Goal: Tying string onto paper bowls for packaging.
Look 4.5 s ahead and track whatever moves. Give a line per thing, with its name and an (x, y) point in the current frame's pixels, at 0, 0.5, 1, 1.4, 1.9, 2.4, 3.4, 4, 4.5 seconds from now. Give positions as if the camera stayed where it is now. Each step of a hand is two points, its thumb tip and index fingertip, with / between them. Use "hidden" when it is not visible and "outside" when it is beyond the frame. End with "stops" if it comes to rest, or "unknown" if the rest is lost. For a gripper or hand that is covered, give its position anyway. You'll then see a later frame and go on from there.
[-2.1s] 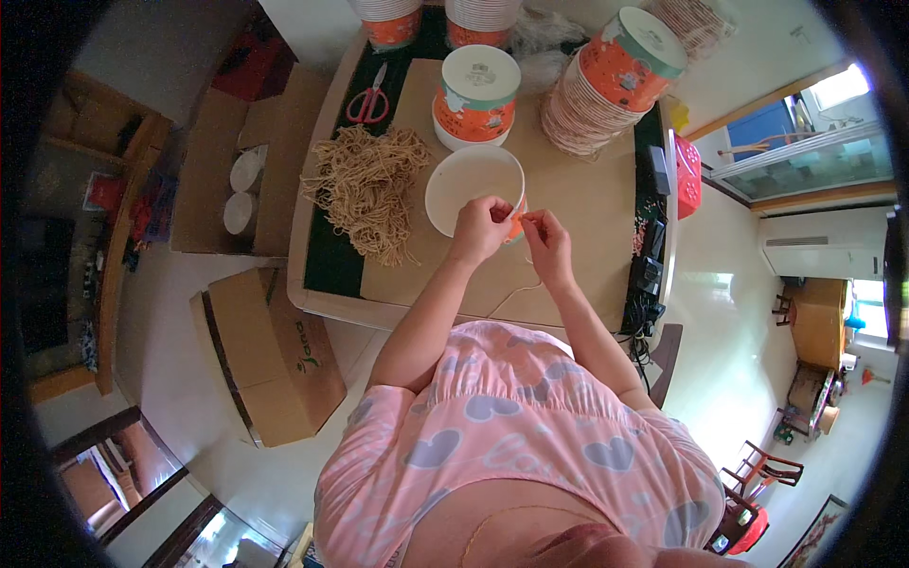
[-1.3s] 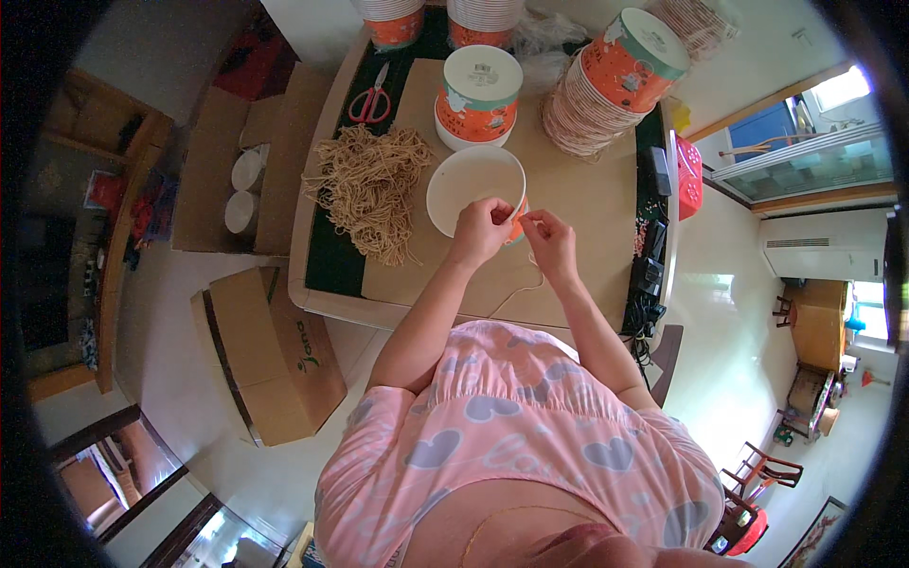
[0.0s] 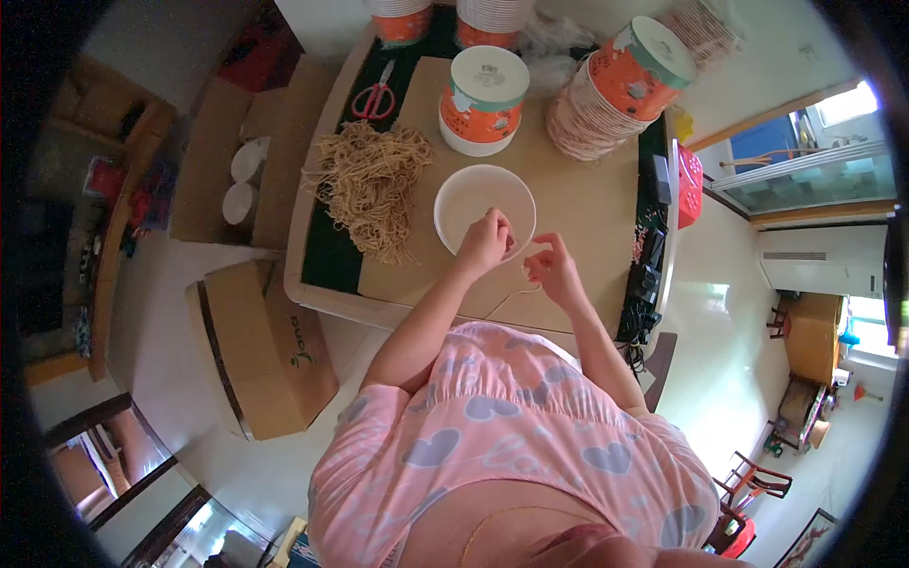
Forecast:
piece of tan twine: (520, 291) (481, 286) (483, 289) (484, 289) (488, 295) (481, 290) (484, 290) (489, 288) (481, 293)
left hand: (505, 229)/(503, 225) (506, 228)/(507, 228) (527, 246)/(525, 244) (517, 249)/(513, 248) (507, 238)/(507, 240) (512, 244)/(511, 244) (517, 253)/(515, 252) (493, 269)/(485, 266) (487, 261)/(494, 258)
right hand: (526, 260)/(531, 248) (521, 236)/(524, 231) (534, 230)/(533, 231) (540, 242)/(531, 217) (511, 281)/(502, 260) (569, 227)/(571, 207) (539, 242)/(540, 238) (508, 234)/(514, 232) (502, 240)/(508, 242)

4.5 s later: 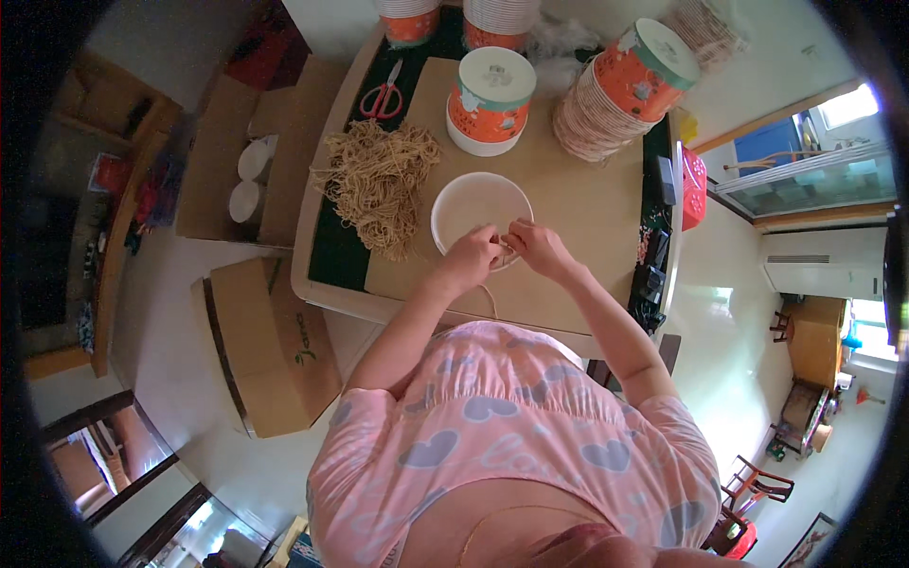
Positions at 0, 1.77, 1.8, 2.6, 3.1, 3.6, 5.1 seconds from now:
orange paper bowl with white inside: (481, 216) (484, 219) (484, 219) (476, 217) (475, 218) (473, 222) (475, 250)
piece of tan twine: (487, 291) (485, 287) (485, 287) (480, 285) (476, 286) (473, 288) (514, 249)
left hand: (493, 259)/(501, 256) (506, 233)/(509, 240) (506, 233)/(508, 240) (502, 239)/(505, 239) (495, 240)/(496, 240) (486, 241)/(486, 242) (510, 254)/(503, 257)
right hand: (509, 239)/(515, 241) (519, 243)/(521, 240) (520, 244)/(520, 238) (515, 243)/(514, 241) (509, 248)/(512, 237) (503, 249)/(507, 245) (525, 254)/(525, 248)

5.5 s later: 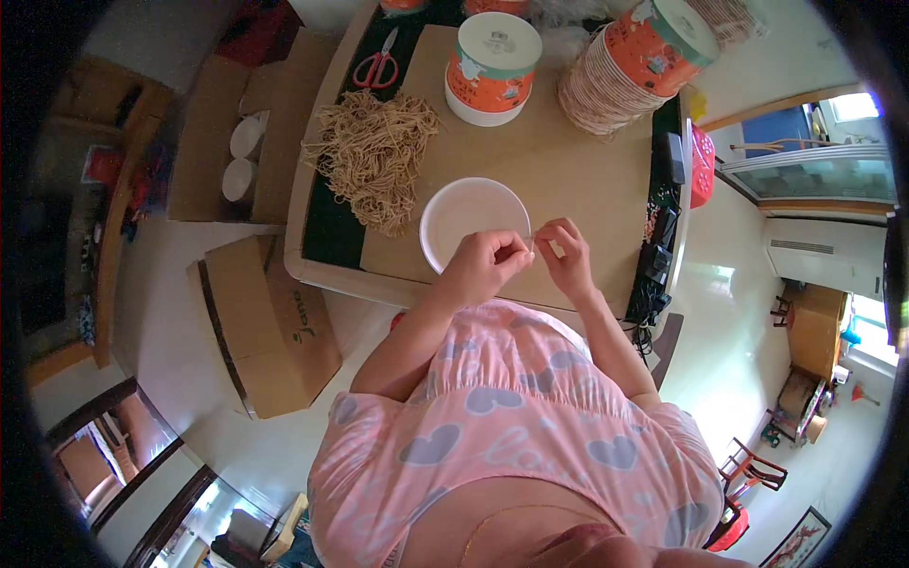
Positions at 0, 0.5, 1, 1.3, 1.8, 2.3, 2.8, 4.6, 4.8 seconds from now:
orange paper bowl with white inside: (474, 226) (475, 225) (506, 196) (494, 188) (494, 188) (496, 176) (483, 154) (498, 190) (498, 189)
piece of tan twine: (531, 244) (540, 233) (476, 186) (449, 199) (490, 259) (516, 240) hidden (499, 211) (499, 210)
left hand: (527, 259)/(520, 264) (545, 259)/(546, 264) (457, 203)/(468, 215) (452, 209)/(459, 217) (465, 244)/(469, 249) (499, 247)/(508, 223) (454, 195)/(462, 188) (515, 219)/(524, 200) (521, 218)/(529, 201)
right hand: (537, 242)/(540, 238) (530, 244)/(536, 225) (518, 152)/(520, 144) (499, 206)/(491, 196) (550, 243)/(539, 235) (544, 262)/(543, 252) (734, 235)/(741, 227) (535, 211)/(535, 210) (536, 213)/(537, 210)

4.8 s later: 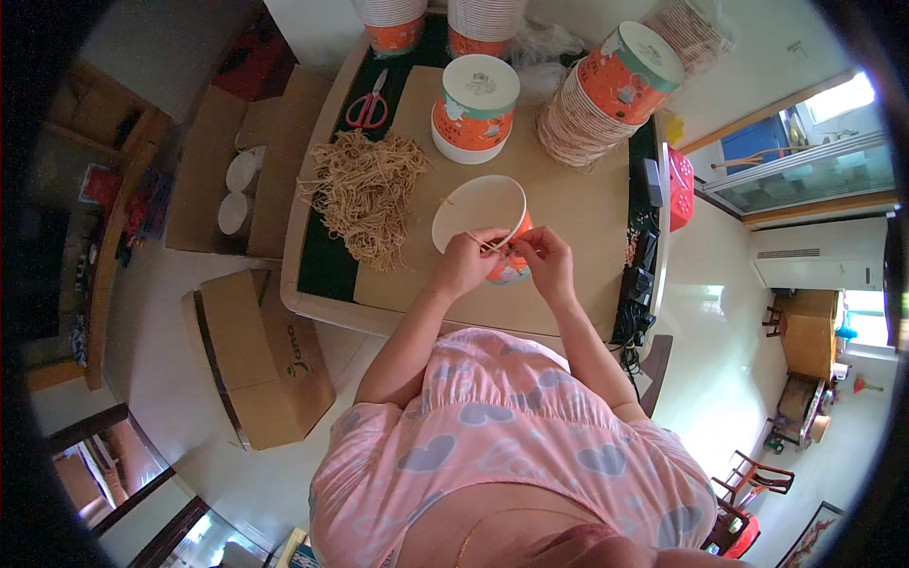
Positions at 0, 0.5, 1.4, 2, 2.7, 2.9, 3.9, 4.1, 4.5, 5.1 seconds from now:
orange paper bowl with white inside: (483, 223) (482, 224) (486, 226) (488, 230) (487, 246) (488, 246) (489, 245) (490, 245) (485, 245) (483, 249)
piece of tan twine: (484, 243) (485, 245) (503, 248) (514, 255) (505, 280) (506, 279) (502, 269) (507, 273) stops
left hand: (505, 249)/(512, 232) (507, 251)/(512, 234) (507, 254)/(514, 241) (512, 256)/(513, 253) (503, 271)/(500, 268) (501, 270)/(499, 265) (509, 272)/(505, 248) (508, 282)/(503, 255) (510, 279)/(511, 276) (508, 283)/(504, 283)
right hand: (519, 243)/(520, 241) (523, 243)/(529, 235) (526, 248)/(524, 235) (526, 261)/(525, 247) (517, 280)/(517, 273) (515, 283)/(517, 277) (513, 273)/(515, 270) (517, 278)/(520, 275) (519, 273)/(521, 276) (525, 273)/(521, 259)

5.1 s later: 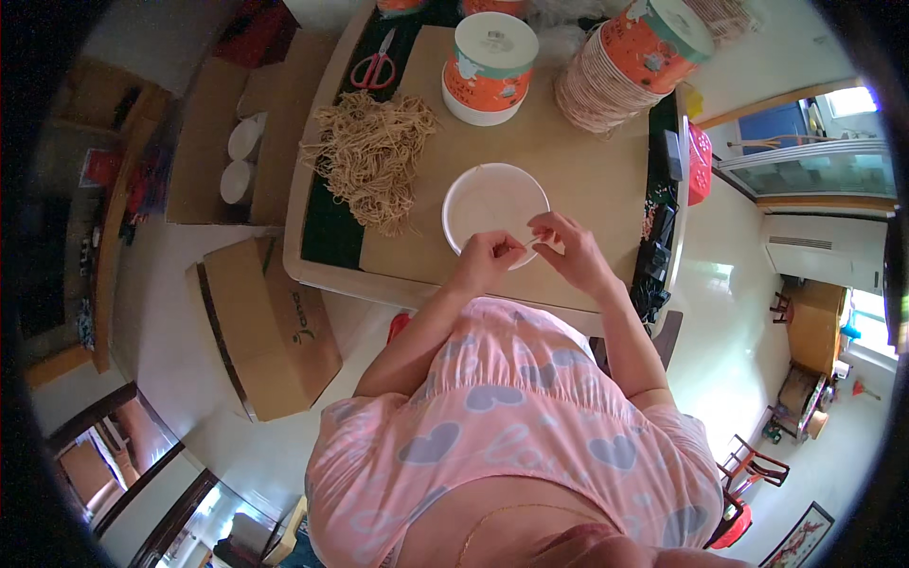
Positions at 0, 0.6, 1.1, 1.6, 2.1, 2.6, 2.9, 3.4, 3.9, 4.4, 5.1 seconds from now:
orange paper bowl with white inside: (496, 214) (496, 214) (484, 227) (485, 223) (483, 224) (484, 222) (484, 221) (479, 226) stops
piece of tan twine: (527, 243) (523, 247) (508, 255) (510, 253) (513, 255) (511, 264) (510, 253) (497, 257) (499, 256) (510, 243) (506, 244)
left hand: (521, 252)/(518, 252) (517, 260)/(513, 252) (499, 288)/(495, 284) (500, 260)/(500, 251) (513, 262)/(508, 255) (499, 269)/(503, 266) (509, 264)/(513, 260) (503, 242)/(508, 248) (505, 240)/(511, 247) (505, 243)/(509, 245) (500, 246)/(502, 244)
right hand: (540, 242)/(538, 228) (540, 237)/(548, 242) (515, 252)/(521, 251) (522, 252)/(526, 247) (522, 251)/(525, 247) (524, 243)/(525, 243) (521, 247)/(524, 245) (519, 254)/(525, 248) (519, 253)/(525, 247) (523, 254)/(519, 242) (513, 254)/(516, 247)

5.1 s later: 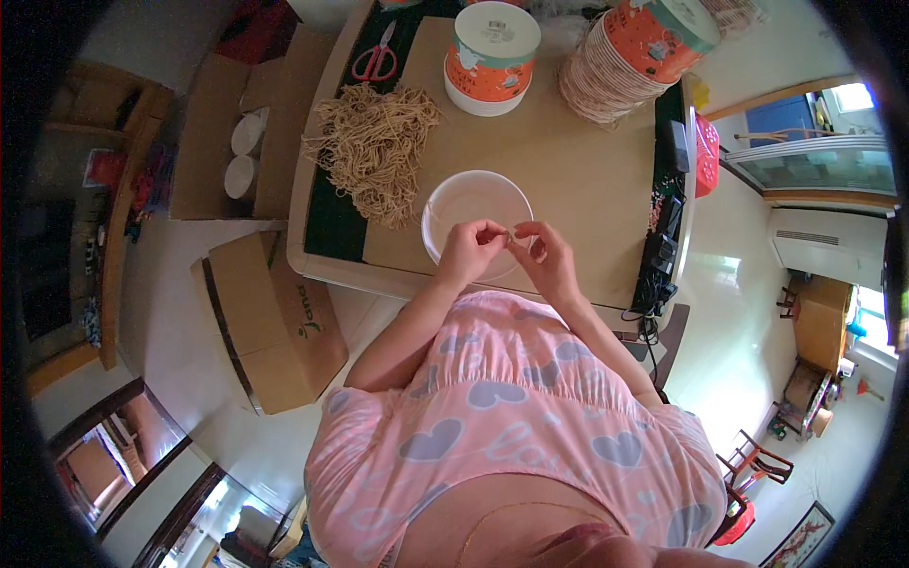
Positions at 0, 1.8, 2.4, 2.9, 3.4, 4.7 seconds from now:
orange paper bowl with white inside: (477, 220) (478, 224) (476, 226) (487, 230) (494, 247) outside
piece of tan twine: (510, 236) (504, 229) (530, 236) (533, 218) (506, 191) hidden
left hand: (505, 237)/(506, 236) (504, 230)/(500, 226) (521, 236)/(517, 240) (521, 228)/(520, 231) (490, 190)/(492, 196) (621, 207)/(621, 131)
right hand: (517, 246)/(521, 239) (512, 237)/(512, 231) (536, 239)/(540, 235) (540, 235)/(550, 210) (528, 213)/(527, 196) (803, 65)/(817, 58)

